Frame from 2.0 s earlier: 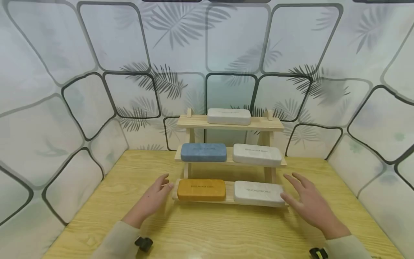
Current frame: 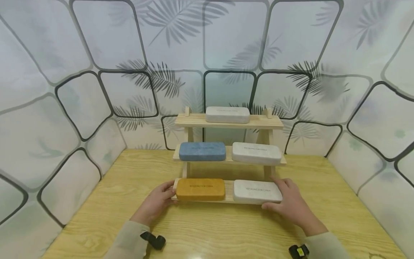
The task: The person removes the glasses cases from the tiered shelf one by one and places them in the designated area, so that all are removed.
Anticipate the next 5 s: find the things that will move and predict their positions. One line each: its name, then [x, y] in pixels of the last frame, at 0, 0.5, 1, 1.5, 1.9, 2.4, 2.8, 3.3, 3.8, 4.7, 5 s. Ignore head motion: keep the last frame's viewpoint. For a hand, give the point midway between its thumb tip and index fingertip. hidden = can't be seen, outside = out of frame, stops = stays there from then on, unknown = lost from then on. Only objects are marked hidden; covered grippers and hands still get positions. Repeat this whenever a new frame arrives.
white glasses case: [258, 191] [260, 192] [265, 191] [270, 193] [278, 190] [295, 185] [307, 181] [307, 171] [301, 167] [297, 168] [297, 168]
right hand: [266, 190] [267, 192] [272, 190] [276, 190] [284, 187] [301, 182] [313, 178] [313, 170] [306, 167] stops

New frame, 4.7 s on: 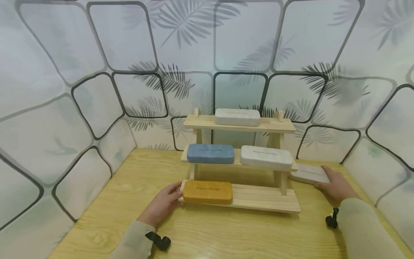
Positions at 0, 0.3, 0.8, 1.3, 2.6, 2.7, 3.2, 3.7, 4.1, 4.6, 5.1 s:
right hand: [316, 174] [316, 173] [319, 171] [322, 171] [319, 173] [315, 175] [291, 182] [266, 189] [245, 192] [231, 191] [221, 188]

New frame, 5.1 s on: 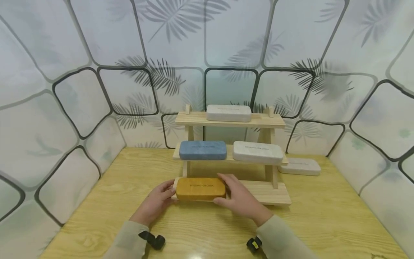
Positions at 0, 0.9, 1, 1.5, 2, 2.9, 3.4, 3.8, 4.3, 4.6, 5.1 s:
orange glasses case: [201, 189] [201, 188] [201, 188] [202, 189] [205, 191] [227, 194] [252, 191] [272, 189] [295, 185] [302, 183] [309, 178]
right hand: [215, 185] [207, 187] [207, 187] [208, 188] [210, 190] [231, 192] [256, 189] [276, 187] [300, 183] [308, 181] [315, 176]

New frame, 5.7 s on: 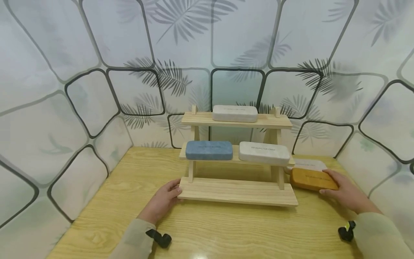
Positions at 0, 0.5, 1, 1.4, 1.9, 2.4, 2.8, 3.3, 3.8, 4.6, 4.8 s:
right hand: [320, 178] [316, 179] [314, 178] [315, 177] [315, 172] [317, 168] [316, 166] [312, 164] [308, 161] [293, 153] [289, 154]

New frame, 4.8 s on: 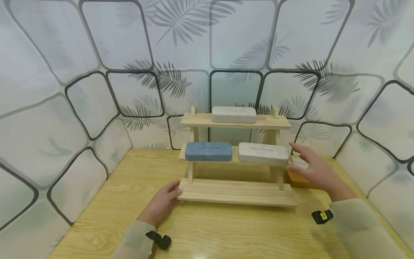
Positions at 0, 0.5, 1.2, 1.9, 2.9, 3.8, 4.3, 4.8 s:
white glasses case: [263, 154] [263, 154] [262, 153] [259, 152] [261, 154] [265, 158] [266, 160] [270, 163]
right hand: [288, 154] [279, 154] [267, 151] [259, 153] [261, 155] [264, 157] [266, 159] [269, 162]

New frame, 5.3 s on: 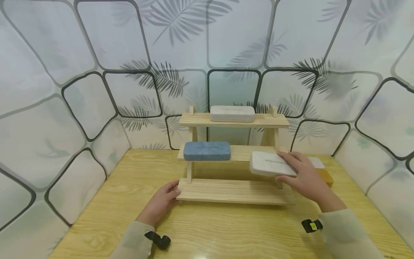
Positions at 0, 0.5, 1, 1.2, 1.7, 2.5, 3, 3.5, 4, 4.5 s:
white glasses case: [276, 165] [289, 171] [306, 177] [311, 178] [314, 185] [313, 191] stops
right hand: [276, 165] [289, 170] [306, 176] [311, 177] [314, 183] [312, 191] [311, 191] [311, 181] [308, 176] [303, 174]

